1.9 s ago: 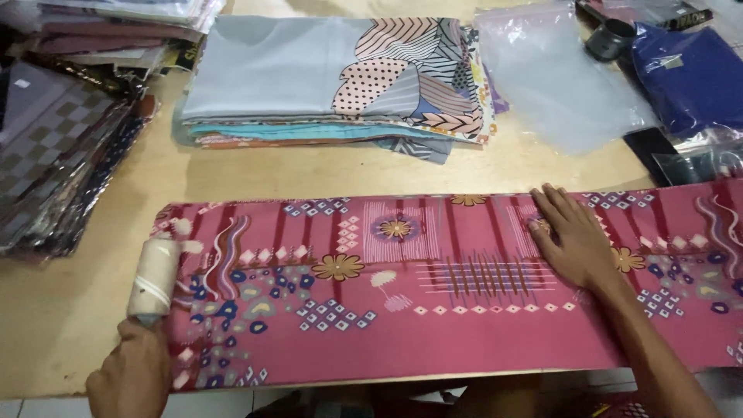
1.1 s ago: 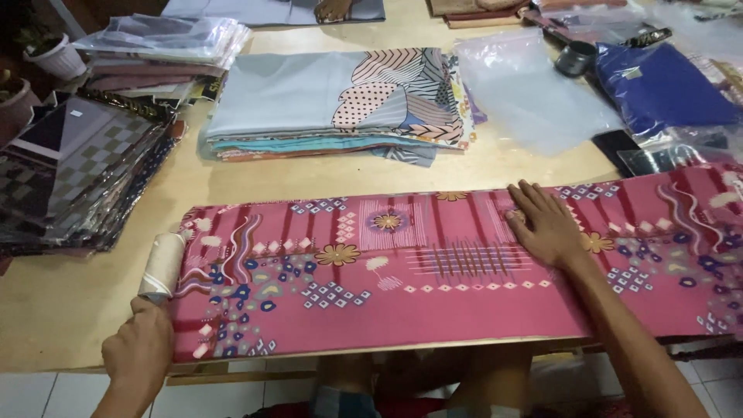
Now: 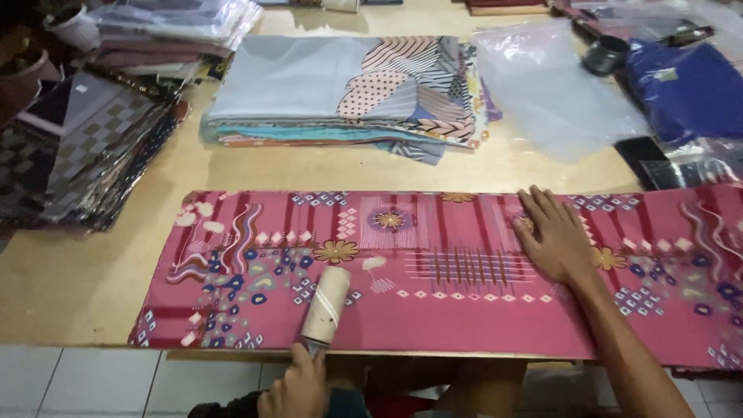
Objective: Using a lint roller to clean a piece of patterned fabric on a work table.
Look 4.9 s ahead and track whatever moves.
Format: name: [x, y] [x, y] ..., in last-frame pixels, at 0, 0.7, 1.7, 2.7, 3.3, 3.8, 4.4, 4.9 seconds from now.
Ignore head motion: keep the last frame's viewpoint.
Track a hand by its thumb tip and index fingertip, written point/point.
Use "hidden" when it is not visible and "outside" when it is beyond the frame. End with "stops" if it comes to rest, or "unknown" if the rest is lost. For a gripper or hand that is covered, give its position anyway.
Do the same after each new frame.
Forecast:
lint roller: [324, 315] [196, 305] [98, 323] [307, 310] [214, 301] [150, 307] [128, 289] [412, 299]
left hand: [329, 352]/[302, 365] [200, 342]/[177, 360] [109, 363]/[96, 385] [312, 352]/[289, 363] [216, 341]/[195, 358] [158, 340]/[131, 360] [138, 325]/[123, 356] [405, 338]/[388, 339]

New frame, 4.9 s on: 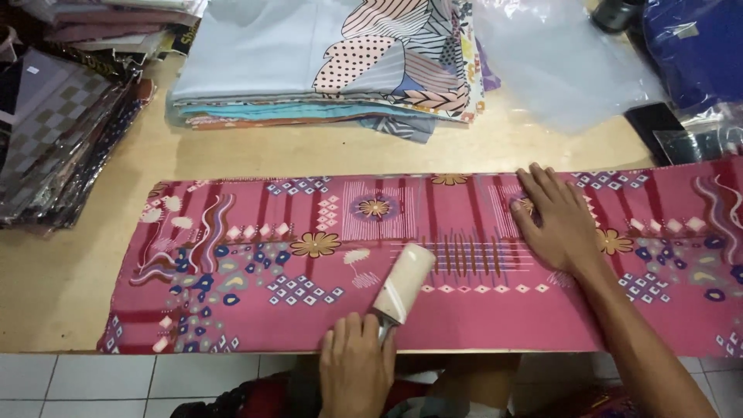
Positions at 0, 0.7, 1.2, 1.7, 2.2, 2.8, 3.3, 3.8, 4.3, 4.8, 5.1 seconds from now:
lint roller: [399, 291] [253, 262] [117, 281] [71, 282] [347, 240] [300, 227] [219, 210] [170, 205] [151, 199] [115, 188] [139, 192]
left hand: [391, 333]/[374, 334] [260, 295]/[235, 310] [128, 315]/[108, 339] [77, 307]/[67, 341] [341, 274]/[327, 282] [299, 257]/[276, 264] [219, 243]/[197, 257] [173, 234]/[146, 246] [154, 227]/[134, 243] [118, 214]/[105, 237] [143, 221]/[160, 257]

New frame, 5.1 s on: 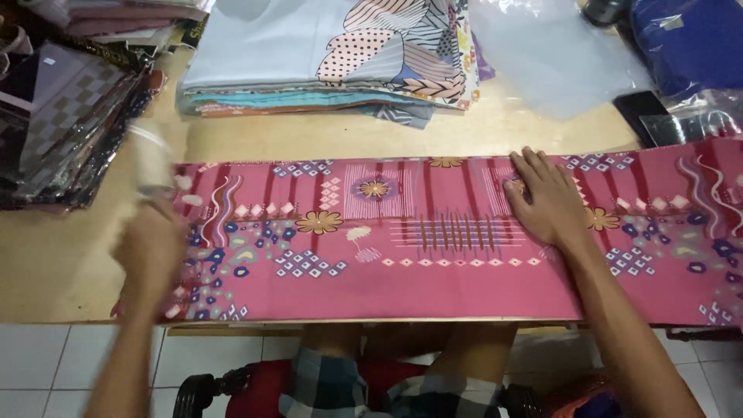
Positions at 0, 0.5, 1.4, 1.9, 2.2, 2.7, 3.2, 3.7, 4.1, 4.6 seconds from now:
lint roller: [152, 166] [349, 225] [307, 206] [218, 185] [156, 182] [122, 176] [217, 112] [218, 101] stops
left hand: [156, 193]/[170, 230] [345, 259]/[321, 266] [303, 237]/[279, 252] [216, 214]/[196, 233] [161, 206]/[140, 227] [124, 193]/[110, 219] [229, 153]/[244, 175] [221, 133]/[249, 156] stops
right hand: [506, 181]/[514, 151] [505, 179]/[513, 150] [500, 177]/[510, 149] [501, 177]/[511, 149] [502, 179]/[512, 151] [503, 182]/[512, 151] [501, 188]/[515, 158] [332, 193]/[332, 151] [325, 195]/[338, 134] [324, 196]/[339, 131]

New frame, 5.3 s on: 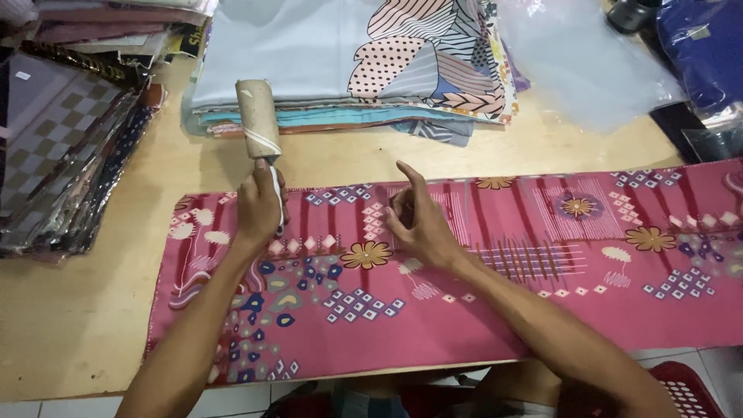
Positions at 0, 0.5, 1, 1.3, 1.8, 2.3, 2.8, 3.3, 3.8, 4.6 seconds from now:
right hand: [390, 218]/[399, 165] [377, 228]/[378, 189] [376, 229]/[380, 194] [376, 226]/[383, 175] [377, 224]/[385, 171] [375, 222]/[380, 172] [411, 248]/[403, 199] [406, 284]/[397, 231] [410, 313]/[398, 255] [464, 252]/[465, 204]

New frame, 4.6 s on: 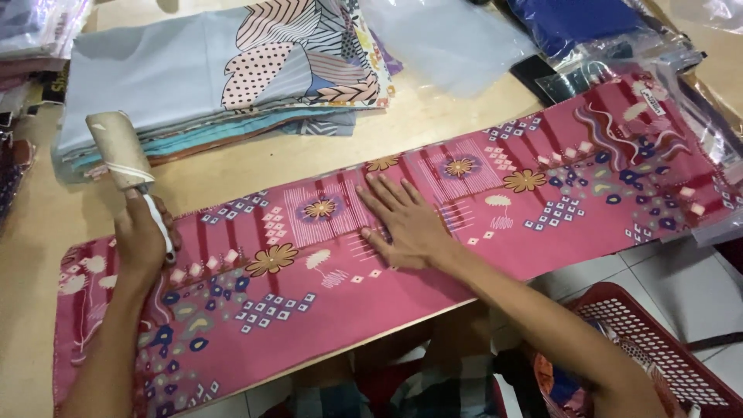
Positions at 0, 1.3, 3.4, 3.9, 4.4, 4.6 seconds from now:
lint roller: [123, 159] [13, 204] hidden hidden [153, 393] [108, 409]
left hand: [130, 188]/[165, 210] [29, 237]/[79, 256] unknown
right hand: [361, 229]/[357, 185] [478, 149]/[483, 118] stops

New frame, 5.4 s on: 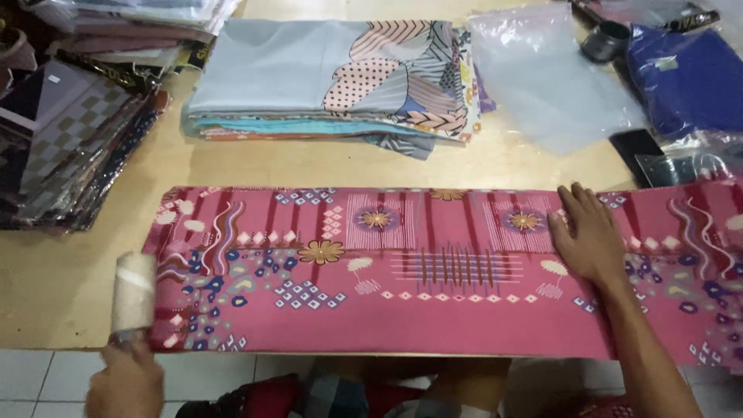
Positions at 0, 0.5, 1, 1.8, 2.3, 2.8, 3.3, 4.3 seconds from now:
lint roller: [132, 302] [417, 285] [401, 287] [326, 260] [267, 249] [156, 249] [145, 239] [309, 235]
left hand: [138, 336]/[119, 365] [403, 323]/[390, 321] [396, 323]/[376, 335] [326, 293]/[307, 312] [268, 280]/[244, 302] [158, 284]/[141, 306] [146, 270]/[130, 293] [305, 264]/[289, 290]

